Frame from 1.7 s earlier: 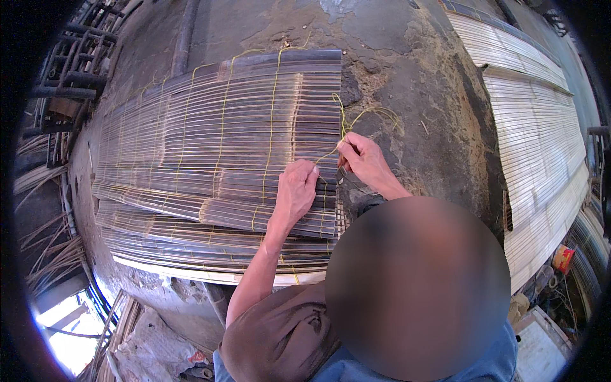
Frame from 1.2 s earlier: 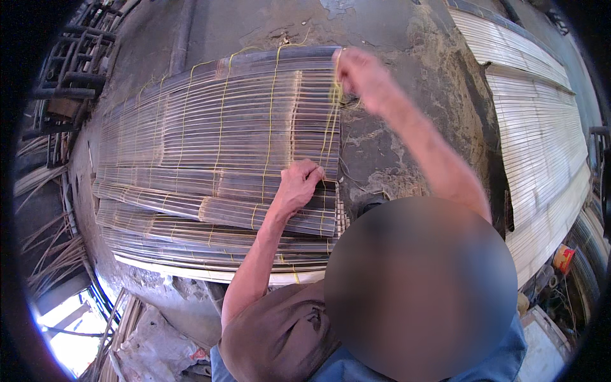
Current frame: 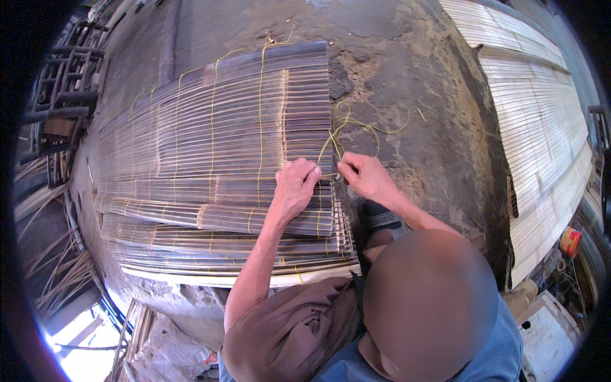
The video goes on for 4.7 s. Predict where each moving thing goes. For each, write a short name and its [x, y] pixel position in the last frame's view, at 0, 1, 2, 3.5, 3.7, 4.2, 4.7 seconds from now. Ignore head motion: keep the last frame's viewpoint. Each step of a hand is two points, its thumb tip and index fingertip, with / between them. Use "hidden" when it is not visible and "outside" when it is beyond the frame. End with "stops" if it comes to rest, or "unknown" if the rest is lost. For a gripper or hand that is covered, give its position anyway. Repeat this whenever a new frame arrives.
yellow binding string: [340, 129] [322, 126] [362, 115] [340, 126] [320, 113] [323, 128] [354, 139]
left hand: [318, 171]/[314, 174] [315, 162]/[312, 164] [320, 165]/[317, 169] [312, 158]/[311, 159] [311, 156]/[313, 160] [314, 159]/[314, 164] [314, 157]/[312, 157]
right hand: [339, 164]/[348, 168] [314, 133]/[323, 140] [429, 43]/[428, 47] [326, 137]/[331, 143] [308, 126]/[317, 130] [308, 146]/[309, 148] [336, 147]/[341, 156]

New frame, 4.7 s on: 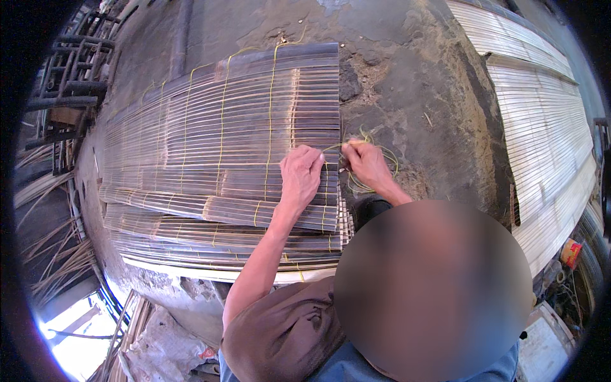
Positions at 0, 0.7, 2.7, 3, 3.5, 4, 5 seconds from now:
yellow binding string: [361, 141] [384, 98] [356, 80] [371, 104] [341, 124] [345, 125] [340, 104]
left hand: [321, 157]/[319, 156] [327, 153]/[325, 154] [325, 148]/[325, 152] [328, 146]/[326, 151] [325, 147]/[321, 153] [326, 147]/[321, 150] [326, 140]/[322, 149]
right hand: [344, 148]/[348, 157] [463, 23]/[468, 17] [380, 40]/[377, 42] [464, 15]/[468, 16] [328, 144]/[326, 144] [340, 141]/[347, 145] [332, 118]/[323, 121]

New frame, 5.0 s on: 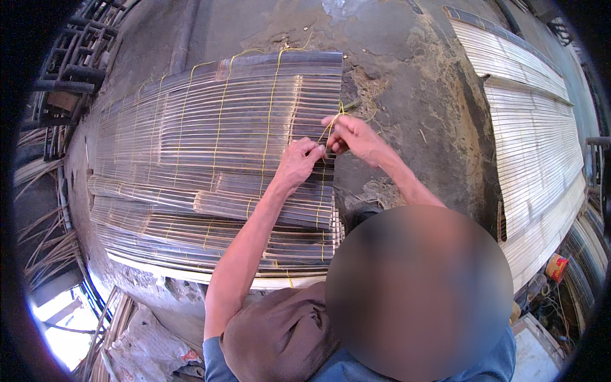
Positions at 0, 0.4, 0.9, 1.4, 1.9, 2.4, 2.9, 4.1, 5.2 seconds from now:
yellow binding string: [339, 115] [336, 107] [335, 118] [372, 75] [334, 123] [335, 126] [345, 128] [344, 115] [344, 126]
left hand: [322, 149]/[317, 158] [325, 153]/[320, 156] [319, 144]/[314, 147] [324, 143]/[323, 149] [326, 143]/[321, 150] [325, 142]/[320, 148] [327, 143]/[323, 146] [331, 138]/[328, 142] [326, 137]/[323, 139]
right hand: [330, 129]/[322, 131] [329, 131]/[336, 132] [341, 126]/[342, 133] [415, 19]/[413, 16] [403, 141]/[393, 107] [330, 138]/[327, 139] [341, 139]/[348, 142] [462, 39]/[464, 41] [345, 139]/[350, 144]

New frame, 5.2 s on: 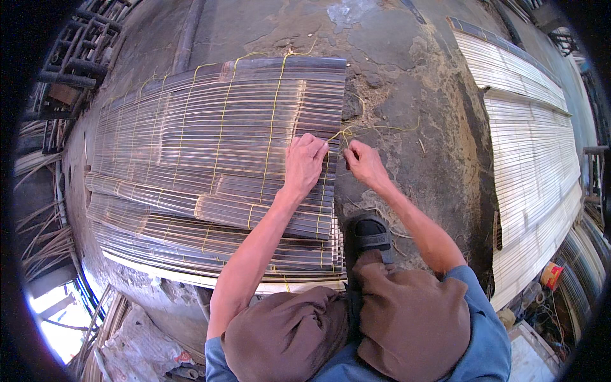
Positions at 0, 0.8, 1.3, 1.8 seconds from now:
yellow binding string: [346, 134] [338, 108] [343, 118] [348, 134]
right hand: [346, 147]/[351, 152] [332, 132]/[325, 131] [344, 135]/[351, 138] [349, 134]/[350, 140]

